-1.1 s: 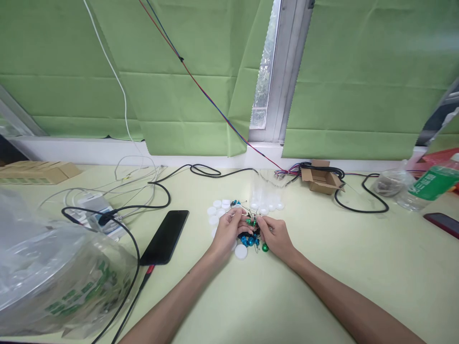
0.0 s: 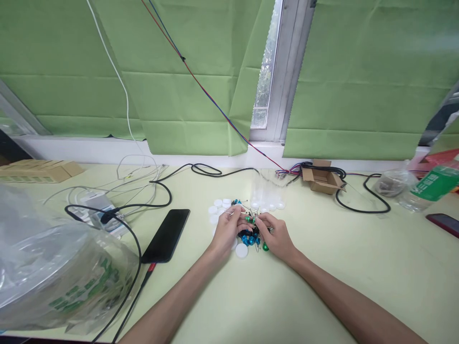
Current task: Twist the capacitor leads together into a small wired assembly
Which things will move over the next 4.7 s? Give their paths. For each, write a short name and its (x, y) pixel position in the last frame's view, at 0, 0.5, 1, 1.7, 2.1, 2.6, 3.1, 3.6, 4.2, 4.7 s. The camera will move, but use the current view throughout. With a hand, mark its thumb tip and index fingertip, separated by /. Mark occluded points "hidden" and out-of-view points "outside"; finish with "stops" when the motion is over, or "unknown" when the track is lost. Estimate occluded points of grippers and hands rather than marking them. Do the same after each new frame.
right hand: (257, 220)/(256, 225) (259, 217)/(264, 235) (258, 222)/(257, 217) (258, 223)/(256, 220) (257, 221)/(256, 226) (257, 222)/(256, 219) (257, 224)/(255, 221) (257, 221)/(255, 228) (257, 224)/(254, 219) (258, 222)/(255, 227)

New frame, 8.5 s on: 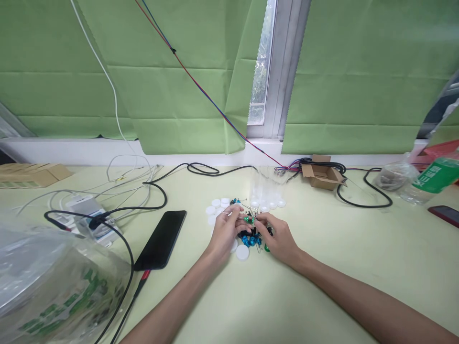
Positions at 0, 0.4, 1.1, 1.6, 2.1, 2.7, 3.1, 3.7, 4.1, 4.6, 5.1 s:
right hand: (258, 222)/(254, 223) (258, 221)/(256, 230) (257, 225)/(254, 221) (257, 223)/(255, 226) (258, 220)/(259, 233) (257, 225)/(255, 220) (258, 222)/(256, 226) (259, 220)/(256, 223) (257, 225)/(255, 219) (257, 222)/(255, 221) (258, 221)/(257, 231)

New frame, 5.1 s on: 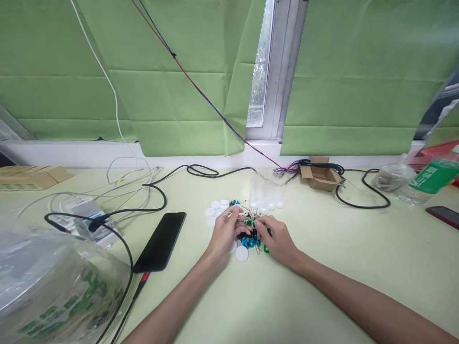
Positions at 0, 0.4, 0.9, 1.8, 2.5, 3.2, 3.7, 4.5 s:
right hand: (257, 222)/(256, 232) (258, 220)/(259, 234) (256, 225)/(253, 220) (257, 222)/(260, 238) (256, 225)/(254, 218) (256, 223)/(255, 227) (258, 220)/(262, 237) (256, 225)/(253, 221)

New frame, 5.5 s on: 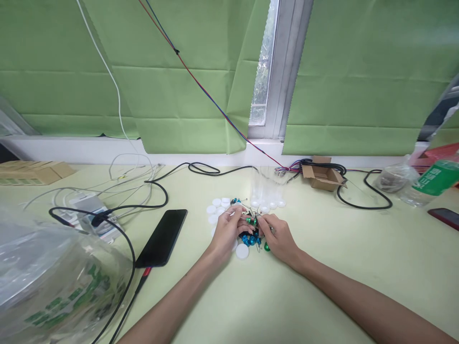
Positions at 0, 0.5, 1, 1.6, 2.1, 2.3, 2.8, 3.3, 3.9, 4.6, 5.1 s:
green capacitor assembly with metal leads: (250, 221) (249, 218) (248, 219) (251, 218) (253, 219) (253, 220) (252, 220) (256, 223) (261, 224) (269, 224) (268, 224)
left hand: (246, 206)/(246, 210) (242, 205)/(244, 209) (243, 206)/(244, 210) (250, 208)/(246, 206) (254, 213)/(244, 207) (254, 214)/(245, 207) (251, 213)/(244, 207) (255, 232)/(259, 207) (260, 234)/(265, 213) (267, 195)/(270, 184) (270, 197)/(270, 196)
right hand: (260, 218)/(261, 233) (258, 222)/(255, 219) (258, 222)/(255, 222) (259, 222)/(255, 220) (259, 224)/(254, 220) (259, 223)/(255, 220) (259, 222)/(257, 216) (259, 229)/(257, 216) (267, 224)/(262, 222) (273, 214)/(268, 214) (272, 214)/(268, 216)

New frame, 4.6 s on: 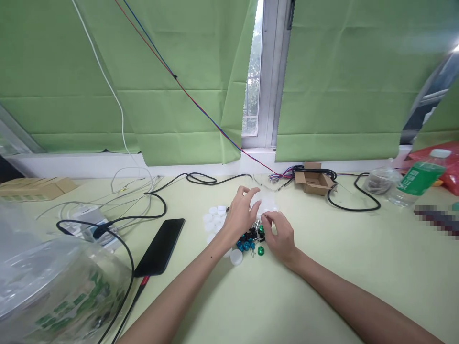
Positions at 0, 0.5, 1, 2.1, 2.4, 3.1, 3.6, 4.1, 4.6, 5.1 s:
green capacitor assembly with metal leads: (261, 228) (260, 229) (261, 231) (251, 225) (248, 224) (245, 225) stops
clear plastic tube: (255, 199) (257, 204) (249, 202) (245, 225) (244, 225) (244, 225) (245, 226) (245, 227) (246, 228) (244, 224)
left hand: (259, 201)/(262, 191) (263, 203)/(262, 202) (251, 206)/(252, 190) (244, 229)/(248, 217) (245, 229)/(247, 215) (247, 230)/(247, 218) (247, 230)/(248, 218) (249, 230)/(250, 219) (249, 231)/(251, 220) (242, 228)/(249, 217)
right hand: (265, 219)/(261, 219) (264, 219)/(260, 221) (264, 220)/(261, 221) (269, 214)/(266, 213) (266, 213)/(262, 212) (259, 215)/(256, 214) (258, 216)/(259, 224) (256, 219)/(258, 227) (255, 220)/(258, 229) (259, 216)/(256, 221)

